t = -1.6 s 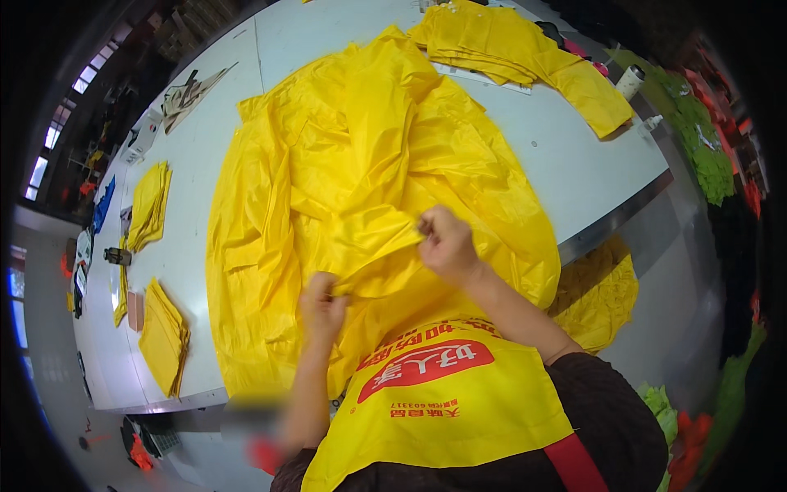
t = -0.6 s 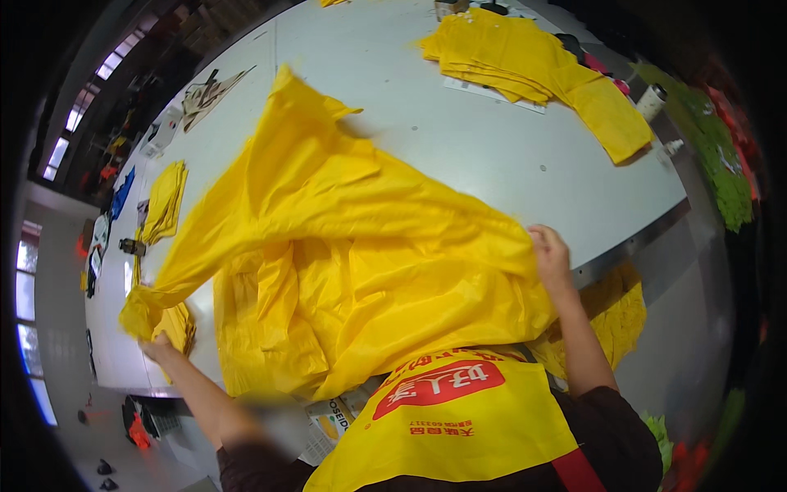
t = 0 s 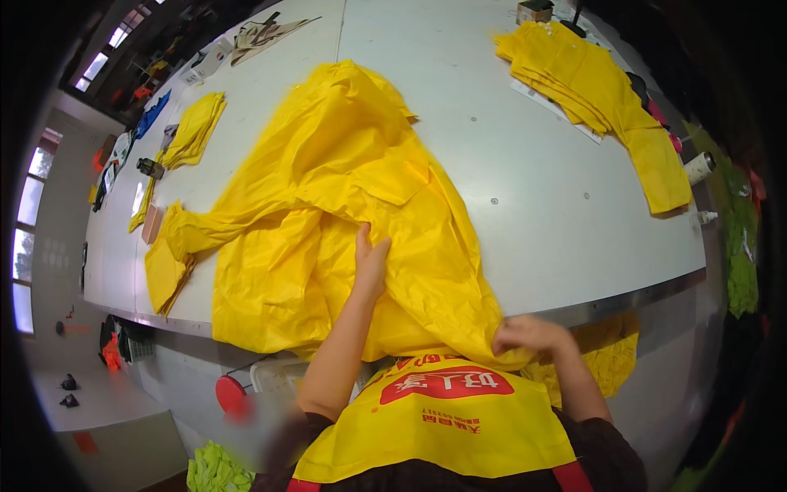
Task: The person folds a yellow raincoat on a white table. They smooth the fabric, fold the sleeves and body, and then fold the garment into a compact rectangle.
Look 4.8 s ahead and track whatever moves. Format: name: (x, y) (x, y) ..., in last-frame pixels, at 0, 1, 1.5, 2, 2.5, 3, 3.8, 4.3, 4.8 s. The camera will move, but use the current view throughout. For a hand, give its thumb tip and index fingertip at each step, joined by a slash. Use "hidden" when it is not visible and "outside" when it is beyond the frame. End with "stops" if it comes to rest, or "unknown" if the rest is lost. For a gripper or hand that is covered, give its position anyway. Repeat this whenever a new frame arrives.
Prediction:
yellow raincoat: (350, 228) (311, 240) (298, 243) (305, 239) (310, 232) (302, 237) (281, 248) (285, 394) outside
pink thread snips: hidden (459, 218) (369, 221) (368, 178) (381, 183) (608, 212) (625, 225) stops
left hand: (388, 239)/(372, 225) (301, 276)/(285, 260) (301, 256)/(298, 245) (300, 234)/(307, 240) (306, 254)/(306, 254) (253, 349)/(250, 345) (328, 226)/(325, 217) (205, 479)/(195, 474) unknown
right hand: (498, 335)/(497, 347) (458, 221)/(455, 227) (387, 211)/(378, 207) (378, 187)/(388, 193) (384, 191)/(389, 196) (609, 221)/(614, 210) (423, 276)/(411, 259) (301, 357)/(295, 340) (346, 487)/(330, 479)

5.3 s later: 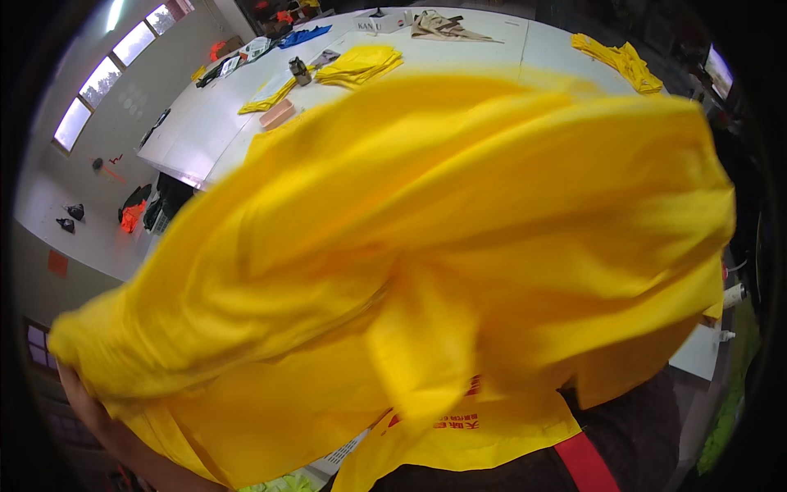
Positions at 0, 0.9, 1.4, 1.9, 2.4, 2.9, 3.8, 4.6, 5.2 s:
yellow raincoat: (406, 252) (493, 186) (490, 207) (497, 202) (498, 197) (509, 178) (480, 188) (469, 182) (478, 179)
left hand: (72, 354)/(70, 329) (454, 254)/(433, 228) (399, 260)/(385, 232) (465, 250)/(459, 226) (552, 209)/(549, 220) (593, 164)/(588, 162) (529, 231)/(528, 222) (537, 216)/(533, 220) (445, 227)/(438, 221)
right hand: (585, 230)/(565, 206) (557, 301)/(579, 281) (617, 331)/(621, 328) (580, 253)/(585, 250) (576, 261)/(586, 260) (585, 216)/(583, 216) (537, 239)/(539, 235) (545, 228)/(536, 232) (626, 151)/(623, 143)

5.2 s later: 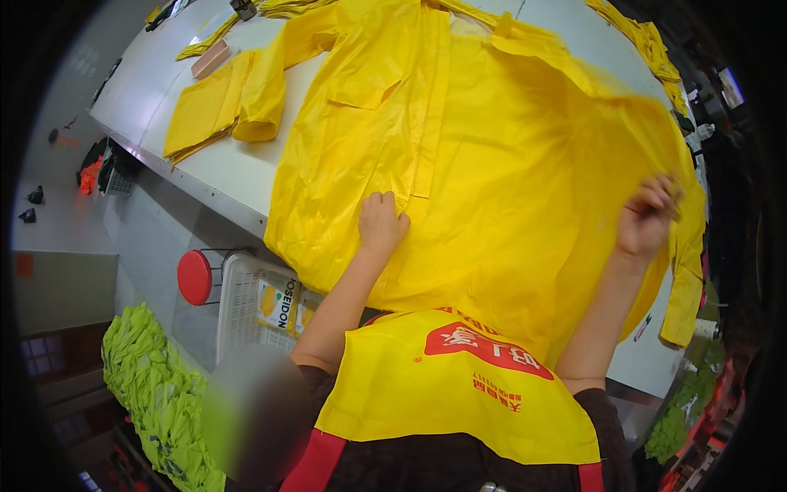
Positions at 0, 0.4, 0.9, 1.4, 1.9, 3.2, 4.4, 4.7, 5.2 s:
yellow raincoat: (449, 166) (436, 164) (443, 170) (451, 174) (459, 185) (454, 190) (439, 161) (435, 156) (468, 179)
left hand: (400, 210)/(391, 202) (402, 214)/(399, 213) (440, 260)/(434, 257) (439, 213)/(440, 216) (461, 232)/(465, 234) (453, 237)/(456, 239) (352, 163)/(339, 152) (318, 133)/(307, 129) (329, 145)/(325, 146)
right hand: (665, 191)/(664, 179) (435, 187)/(426, 187) (442, 191)/(435, 192) (457, 216)/(446, 215) (482, 236)/(477, 234) (468, 270)/(476, 252) (597, 274)/(596, 274) (559, 393)/(561, 391) (609, 247)/(615, 235)

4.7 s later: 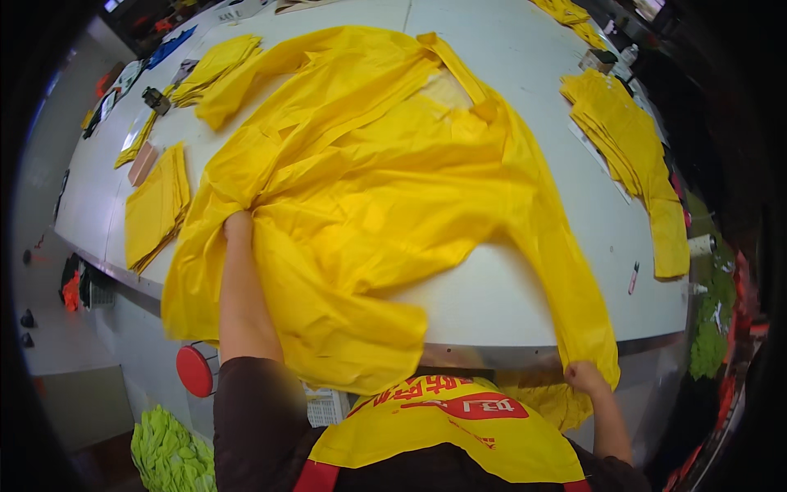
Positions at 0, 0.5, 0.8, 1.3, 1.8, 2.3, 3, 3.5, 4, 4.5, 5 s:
yellow raincoat: (363, 197) (393, 211) (381, 212) (406, 213) (411, 207) (402, 222) (343, 234) (378, 239) (417, 219) (424, 235) (426, 237)
left hand: (256, 207)/(247, 205) (262, 220)/(260, 221) (264, 240)/(266, 240) (255, 283)/(248, 267) (246, 288)/(240, 274) (260, 296)/(255, 278) (262, 287)/(263, 265) (245, 283)/(243, 271) (218, 263)/(202, 261) (454, 196)/(452, 186) (455, 199)/(452, 199)
right hand: (567, 378)/(568, 375) (564, 222)/(566, 208) (553, 172)/(552, 166) (599, 254)/(596, 250) (581, 153)/(584, 144) (556, 155)/(558, 138) (315, 275)/(324, 275) (505, 206)/(510, 208) (587, 183)/(590, 180) (527, 183)/(526, 176) (529, 177)/(528, 174)

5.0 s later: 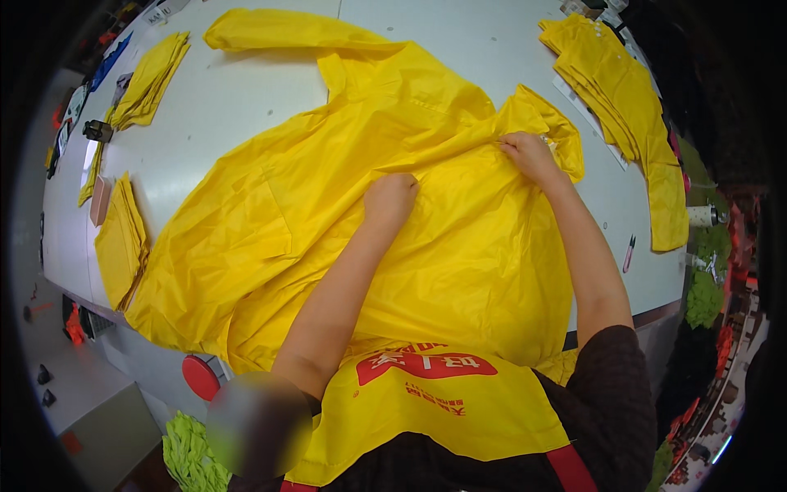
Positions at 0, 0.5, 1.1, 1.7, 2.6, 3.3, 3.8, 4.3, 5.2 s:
yellow raincoat: (387, 234) (387, 226) (407, 211) (309, 255) (305, 250) (311, 264) (318, 254) (300, 241) (285, 243)
left hand: (414, 187)/(411, 186) (412, 185)/(408, 182) (411, 185)/(397, 186) (267, 290)/(263, 284) (270, 280)/(266, 283) (259, 311)/(249, 305) (265, 304)/(240, 302) (260, 253)/(232, 250) (281, 290)/(279, 283)
right hand: (502, 146)/(501, 141) (501, 149)/(502, 144) (490, 142)/(492, 134) (344, 237)/(344, 234) (354, 230)/(353, 221) (391, 212)/(393, 204) (406, 166)/(414, 162) (301, 285)/(297, 279) (294, 268)/(293, 261)

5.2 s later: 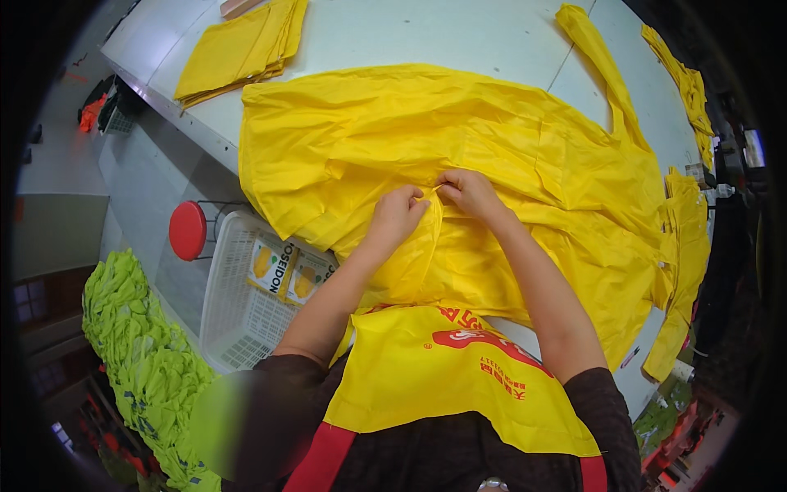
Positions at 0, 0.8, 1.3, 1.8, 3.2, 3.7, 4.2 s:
yellow raincoat: (455, 166) (458, 160) (458, 158) (501, 201) (420, 303) (287, 410) (663, 287)
left hand: (421, 198)/(418, 191) (421, 182)/(415, 182) (420, 182)/(407, 183) (379, 150)/(365, 150) (178, 404)/(177, 387) (55, 362)/(56, 350) unknown
right hand: (441, 190)/(441, 185) (432, 183)/(437, 182) (429, 181)/(439, 181) (586, 291)/(602, 285) (563, 254)/(563, 236) outside/(445, 470) (640, 389)/(636, 350)

